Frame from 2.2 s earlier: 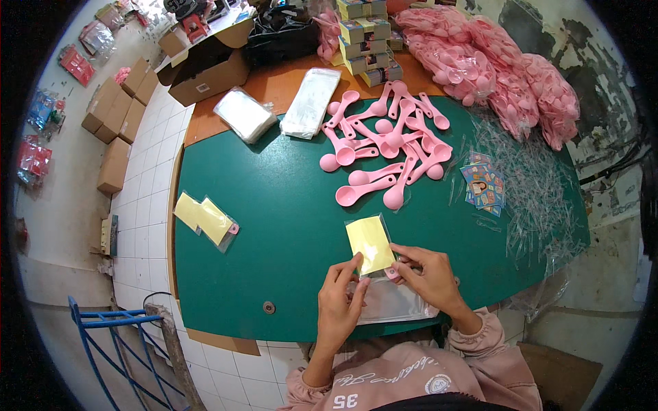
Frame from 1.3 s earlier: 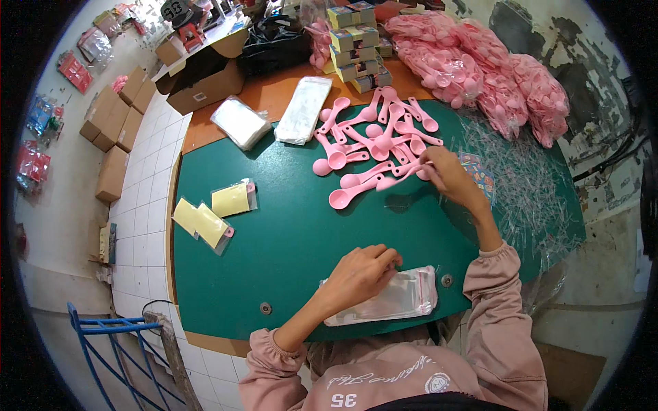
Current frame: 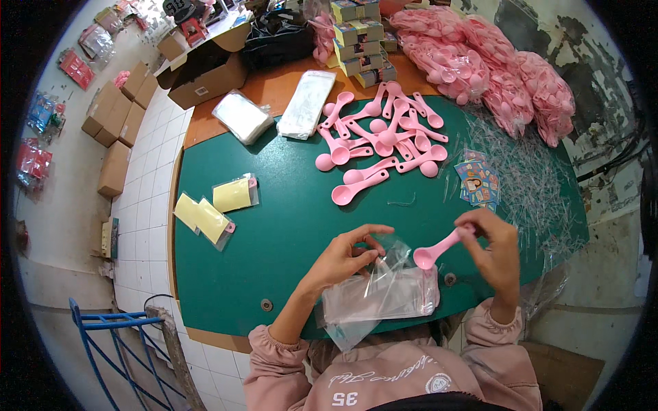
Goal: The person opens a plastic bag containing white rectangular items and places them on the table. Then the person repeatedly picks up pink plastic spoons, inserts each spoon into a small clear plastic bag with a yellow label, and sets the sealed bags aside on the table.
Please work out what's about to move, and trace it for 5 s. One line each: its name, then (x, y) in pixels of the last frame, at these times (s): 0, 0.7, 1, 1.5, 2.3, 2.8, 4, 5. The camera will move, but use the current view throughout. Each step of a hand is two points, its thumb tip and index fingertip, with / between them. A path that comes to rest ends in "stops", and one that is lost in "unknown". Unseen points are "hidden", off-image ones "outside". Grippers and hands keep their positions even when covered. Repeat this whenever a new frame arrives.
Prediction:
pink plastic spoon: (440, 248) (413, 176) (387, 187) (372, 206) (347, 226) (342, 227) (346, 227) (384, 189)
clear plastic bag: (368, 293) (356, 242) (351, 237) (358, 232) (353, 220) (351, 221) (359, 216) (389, 181)
picture card with yellow back: hidden hidden (472, 181) (472, 181) (474, 168) (400, 174) (384, 194) (387, 177)
left hand: (378, 254)/(389, 238) (364, 202)/(365, 194) (359, 202)/(362, 194) (361, 206)/(364, 208) (351, 185)/(366, 189) (358, 191)/(370, 196) (366, 197)/(370, 196) (349, 199)/(345, 170)
right hand: (458, 236)/(459, 226) (446, 159)/(448, 153) (415, 165)/(417, 159) (395, 179)/(399, 174) (485, 172)/(491, 163) (408, 163)/(401, 157) (399, 188)/(395, 177) (404, 181)/(411, 175)

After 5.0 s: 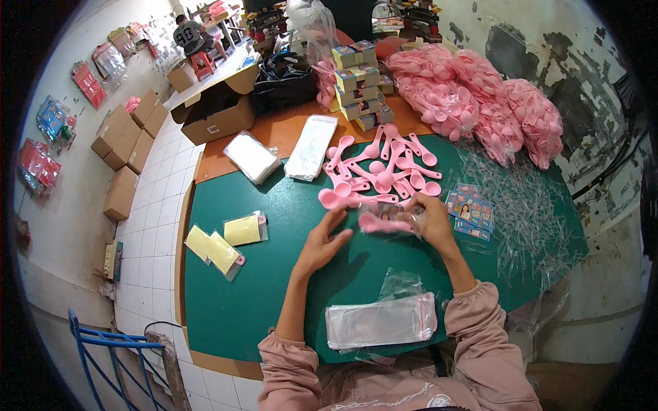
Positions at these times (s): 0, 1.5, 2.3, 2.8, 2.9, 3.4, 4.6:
pink plastic spoon: (385, 225) hidden (368, 245) (369, 241) (368, 243) (362, 246) hidden
clear plastic bag: (389, 218) (359, 234) (362, 234) (363, 230) (362, 231) (355, 227) (270, 221)
picture card with yellow back: (387, 215) (357, 224) (359, 223) (360, 221) (359, 221) (354, 222) (271, 216)
left hand: (352, 235)/(349, 209) (361, 267)/(335, 227) (357, 256)/(339, 226) (351, 260)/(354, 249) (354, 263)/(356, 250) (354, 253)/(350, 253) (293, 244)/(286, 233)
right hand: (403, 217)/(409, 211) (372, 267)/(372, 257) (423, 233)/(423, 225) (382, 251)/(383, 238) (383, 252)/(384, 241) (374, 244)/(377, 243) (408, 208)/(402, 198)

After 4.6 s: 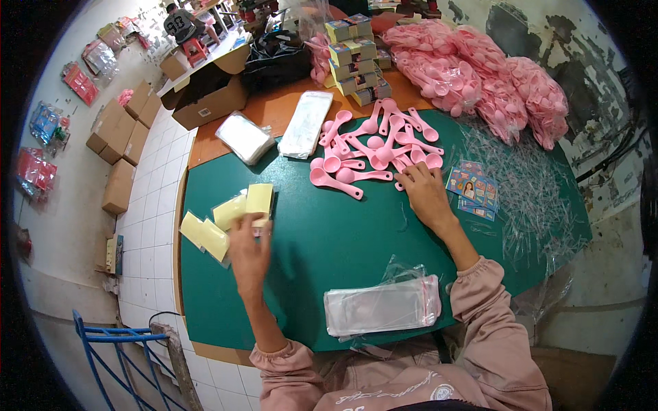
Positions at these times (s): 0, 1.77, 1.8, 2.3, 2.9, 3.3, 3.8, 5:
pink plastic spoon: (424, 166) (370, 237) (371, 232) (339, 255) (336, 254) (339, 254) (342, 253) (363, 255)
clear plastic bag: hidden (360, 255) (357, 253) (347, 243) (350, 237) (352, 239) (355, 242) (375, 238)
picture card with yellow back: (466, 186) (466, 186) (466, 186) (466, 186) (469, 176) (472, 172) (404, 193) (379, 231)
left hand: (285, 229)/(278, 217) (364, 228)/(367, 214) (360, 224)/(365, 213) (340, 217)/(357, 215) (353, 211)/(363, 222) (357, 215)/(366, 226) (364, 215)/(372, 216) (361, 239)/(361, 210)
right hand: (406, 186)/(399, 176) (377, 212)/(386, 198) (380, 207)/(390, 194) (406, 209)/(400, 199) (472, 193)/(478, 173) (483, 181)/(486, 164) (417, 184)/(408, 171) (390, 228)/(391, 219)

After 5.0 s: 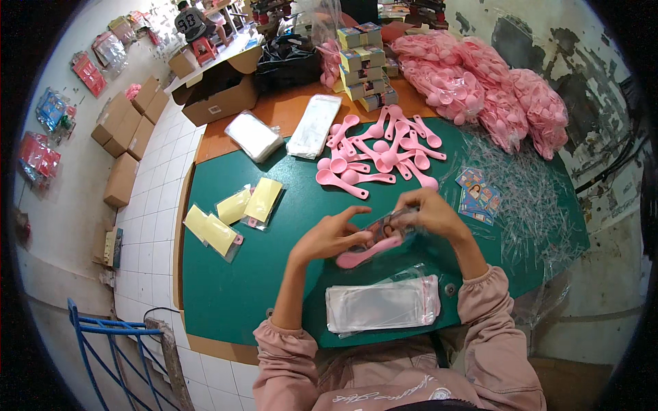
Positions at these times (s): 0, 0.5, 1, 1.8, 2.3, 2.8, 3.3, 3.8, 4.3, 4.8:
pink plastic spoon: (367, 253) (390, 225) hidden hidden (378, 233) (378, 234) (378, 238) (325, 230) (265, 228) (265, 228)
clear plastic bag: (378, 237) (397, 214) (362, 226) (359, 225) (365, 229) (362, 223) (357, 220) (303, 212) (243, 225) (243, 225)
picture card with yellow back: (382, 230) (385, 212) (360, 214) (357, 213) (358, 211) (358, 213) (357, 216) (301, 208) (241, 223) (241, 223)
pink plastic spoon: (367, 178) (367, 178) (367, 178) (367, 178) (367, 178) (367, 178) (367, 178) (367, 178) (365, 181) (406, 188)
clear plastic bag: hidden hidden hidden hidden hidden hidden hidden hidden (385, 303) (378, 266)
left hand: (365, 237)/(366, 210) (360, 231)/(350, 198) (354, 251)/(325, 216) (357, 253)/(328, 212) (355, 254)/(363, 225) (354, 260)/(359, 240) (354, 245)/(345, 241) (298, 241)/(295, 222) (393, 279)/(393, 269) (376, 246)/(374, 243)
right hand: (393, 228)/(394, 220) (406, 210)/(411, 206) (379, 271)/(375, 249) (373, 278)/(375, 268) (468, 192)/(462, 173) (385, 245)/(384, 236) (381, 235)/(384, 233) (381, 212)/(376, 195) (393, 186)/(388, 174) (419, 172)/(422, 168)

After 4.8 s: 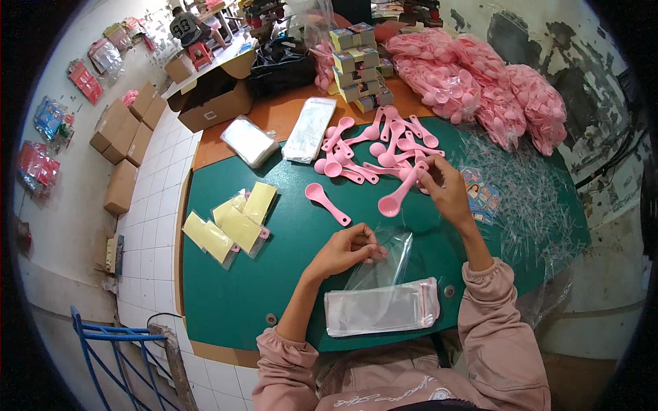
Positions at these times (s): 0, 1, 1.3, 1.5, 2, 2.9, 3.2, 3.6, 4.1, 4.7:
pink plastic spoon: (403, 190) (389, 197) (386, 206) (379, 217) (349, 258) (348, 258) (345, 260) (350, 256) (361, 263) (351, 260)
clear plastic bag: (377, 269) (358, 262) (357, 259) (357, 256) (356, 246) (359, 243) (358, 245) (362, 248) (371, 248) (364, 242)
picture card with yellow back: hidden (471, 185) (471, 185) (471, 185) (471, 185) (471, 175) (474, 159) (399, 220) (378, 239) (365, 236)
left hand: (375, 249)/(373, 246) (358, 226)/(360, 213) (361, 228)/(364, 217) (363, 228)/(368, 216) (355, 216)/(369, 222) (353, 214)/(370, 217) (357, 217)/(373, 221) (366, 219)/(376, 222) (362, 241)/(361, 225) (354, 242)/(354, 246)
right hand: (416, 174)/(419, 169) (411, 178)/(415, 168) (404, 185)/(408, 174) (394, 195)/(398, 184) (379, 231)/(374, 220) (483, 185)/(486, 174) (487, 170)/(486, 160) (416, 210)/(399, 198) (383, 231)/(384, 227) (415, 208)/(411, 195)

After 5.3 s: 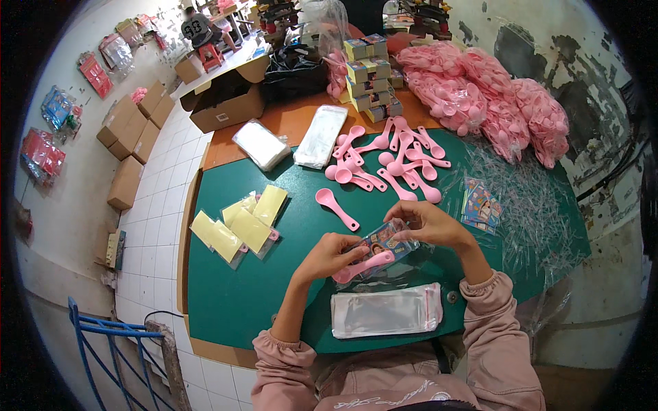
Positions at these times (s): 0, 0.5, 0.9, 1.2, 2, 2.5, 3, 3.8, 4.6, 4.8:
pink plastic spoon: (362, 266) (360, 265) (366, 261) (375, 255) (383, 234) hidden hidden hidden (379, 225) (380, 223)
clear plastic bag: (375, 252) (374, 247) (378, 245) (385, 244) (373, 218) (370, 218) (371, 218) (369, 214) stops
picture card with yellow back: (381, 245) (373, 242) (376, 239) (379, 239) (372, 206) (368, 207) (369, 208) (368, 204) (364, 201) (365, 200)
left hand: (366, 250)/(362, 254) (365, 248)/(361, 251) (367, 247)/(368, 244) (368, 250)/(369, 228) (368, 244)/(346, 216) (359, 245)/(357, 220) (364, 248)/(363, 219) (365, 246)/(366, 225) (360, 238)/(370, 226) (358, 237)/(368, 226)
right hand: (393, 240)/(387, 223) (444, 184)/(438, 185) (405, 229)/(396, 218) (400, 237)/(397, 227) (384, 255)/(379, 233) (382, 259)/(377, 241) (373, 267)/(374, 257) (373, 266)/(374, 253) (441, 191)/(441, 179) (391, 235)/(390, 221)

